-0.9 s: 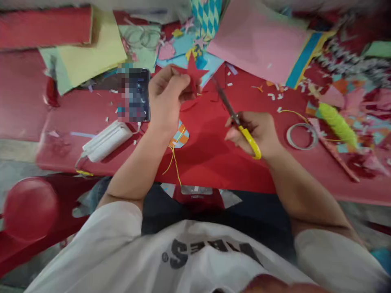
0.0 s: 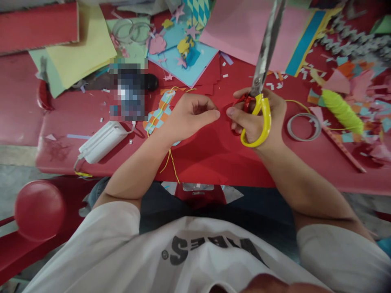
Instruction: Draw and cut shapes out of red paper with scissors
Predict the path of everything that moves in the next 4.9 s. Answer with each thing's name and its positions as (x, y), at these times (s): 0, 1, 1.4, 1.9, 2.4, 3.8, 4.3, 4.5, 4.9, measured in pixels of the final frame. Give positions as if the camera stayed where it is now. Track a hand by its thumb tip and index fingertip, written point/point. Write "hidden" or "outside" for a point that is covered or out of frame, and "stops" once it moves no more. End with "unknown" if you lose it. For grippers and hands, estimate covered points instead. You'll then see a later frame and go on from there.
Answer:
yellow and red handled scissors: (257, 91) (226, 131) stops
red paper star: (225, 112) (184, 65) (193, 74) (198, 79) (197, 82) (194, 79) (188, 78) (185, 77) (182, 74)
left hand: (220, 115)/(213, 120) (180, 71)/(175, 81) (193, 75)/(183, 91) (198, 82)/(186, 97) (199, 84)/(186, 97) (198, 87)/(184, 97) (186, 84)/(181, 93) (187, 81)/(182, 92) (179, 82)/(176, 88)
right hand: (225, 104)/(235, 97) (220, 143)/(213, 137) (226, 150)/(214, 140) (220, 145)/(216, 141) (219, 145)/(218, 142) (218, 154)/(218, 141) (221, 155)/(217, 140) (222, 157)/(218, 140) (222, 154)/(218, 138)

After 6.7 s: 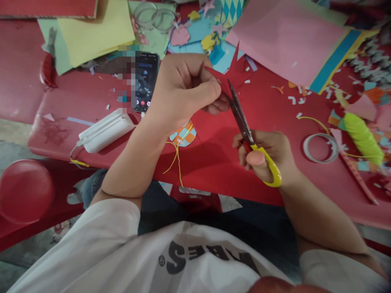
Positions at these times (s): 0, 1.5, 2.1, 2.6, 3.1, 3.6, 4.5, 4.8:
yellow and red handled scissors: (249, 138) (245, 142) (245, 142) (244, 142) (302, 120) (339, 116) (329, 117) (328, 118)
red paper star: (229, 81) (227, 87) (226, 89) (220, 85) (224, 78) (256, 116) (256, 122) (256, 122)
left hand: (229, 83)/(216, 97) (235, 68)/(216, 92) (236, 78)/(220, 93) (228, 58)/(214, 87) (233, 55)/(222, 86) (269, 111)/(244, 121) (263, 122)/(249, 125) (265, 123)/(253, 127)
right hand: (237, 158)/(236, 151) (234, 162)/(235, 153) (233, 164)/(236, 153) (239, 183)/(234, 151) (245, 127)/(263, 117) (262, 120)/(285, 108) (257, 126)/(282, 111) (259, 125)/(275, 121)

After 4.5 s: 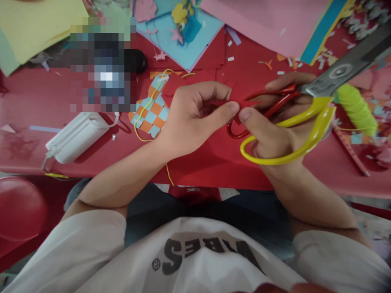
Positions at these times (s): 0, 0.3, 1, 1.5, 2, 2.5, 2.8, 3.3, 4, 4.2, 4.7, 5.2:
yellow and red handled scissors: (323, 88) (321, 91) (329, 72) (339, 75) (383, 68) (388, 67) (349, 65) (339, 81) (277, 97) (254, 111) (240, 122) (240, 122)
red paper star: (237, 106) (237, 107) (231, 101) (237, 102) (236, 116) (237, 111) (250, 98) (246, 102) (222, 89) (218, 89) (226, 91) (224, 88)
left hand: (245, 105)/(230, 111) (248, 106)/(234, 113) (236, 102)/(223, 114) (237, 93)/(231, 105) (228, 107)/(226, 111) (233, 107)/(222, 108) (232, 114)/(222, 118) (254, 103)/(230, 104) (226, 79)/(212, 89) (220, 81)/(213, 84) (231, 90)/(219, 82) (236, 87)/(218, 79)
right hand: (237, 112)/(266, 89) (239, 109)/(260, 103) (250, 101)/(270, 76) (252, 103)/(281, 77) (284, 92)/(324, 59) (284, 85)/(315, 58) (259, 95)/(286, 69) (261, 95)/(283, 76) (277, 129)/(242, 108) (227, 140)/(227, 121) (225, 128)/(222, 128) (222, 129)/(222, 130)

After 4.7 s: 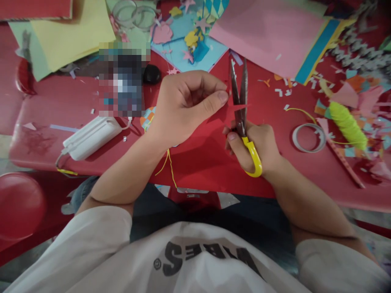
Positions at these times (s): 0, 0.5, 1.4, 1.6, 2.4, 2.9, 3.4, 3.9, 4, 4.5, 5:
yellow and red handled scissors: (242, 130) (241, 130) (240, 130) (239, 130) (234, 132) (234, 130) (258, 100) (262, 98) (262, 100) (258, 115) (258, 115)
red paper star: (231, 104) (229, 102) (227, 103) (225, 102) (219, 107) (219, 106) (212, 88) (222, 97) (224, 97) hidden hidden
left hand: (235, 104)/(226, 97) (239, 102)/(225, 95) (231, 95)/(228, 90) (226, 92)/(224, 90) (226, 97)/(211, 105) (223, 97)/(209, 104) (213, 83)/(210, 80) (216, 102)/(220, 88) (219, 105)/(224, 93) unknown
right hand: (229, 135)/(226, 135) (225, 135)/(225, 137) (226, 136)/(226, 139) (225, 135)/(226, 139) (224, 138)/(227, 143) (221, 137)/(225, 143) (247, 111)/(263, 101) (262, 112)/(270, 98) unknown

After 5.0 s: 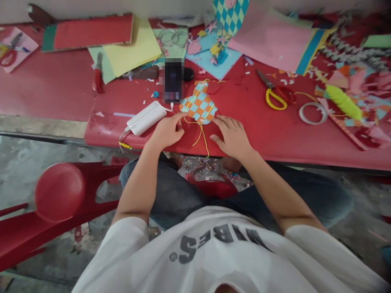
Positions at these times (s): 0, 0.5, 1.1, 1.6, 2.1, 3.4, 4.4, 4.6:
left hand: (180, 130)/(188, 115) (177, 131)/(183, 128) (167, 140)/(175, 134) (164, 134)/(169, 126) (173, 135)/(175, 123) (177, 128)/(178, 130) (192, 122)/(194, 118) (191, 122)/(193, 119)
right hand: (211, 135)/(212, 120) (217, 131)/(220, 115) (218, 130)/(220, 116) (192, 150)/(192, 152) (203, 146)/(203, 149) (250, 107)/(254, 103) (245, 57)/(240, 71) (226, 80)/(227, 78)

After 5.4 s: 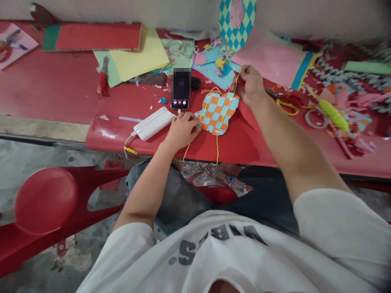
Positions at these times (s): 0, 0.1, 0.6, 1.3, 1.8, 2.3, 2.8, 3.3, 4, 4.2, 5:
orange and blue checkered paper with yellow string: (218, 113) (218, 113) (215, 115) (216, 97) stops
left hand: (198, 129)/(200, 126) (198, 129)/(200, 126) (198, 128)/(200, 125) (186, 135)/(190, 131) (181, 141)/(184, 136) (186, 135)/(187, 131) (180, 135)/(181, 131) (178, 136)/(178, 133) (189, 131)/(190, 127) (190, 129)/(196, 127) (187, 130)/(194, 124)
right hand: (239, 57)/(242, 76) (241, 53)/(243, 72) (257, 33)/(238, 38) (235, 30)/(241, 48) (201, 148)/(199, 145) (198, 156)/(197, 158) (200, 149)/(197, 152) (200, 147)/(200, 146) (216, 115)/(208, 117) (205, 131)/(203, 133) (202, 137)/(202, 129)

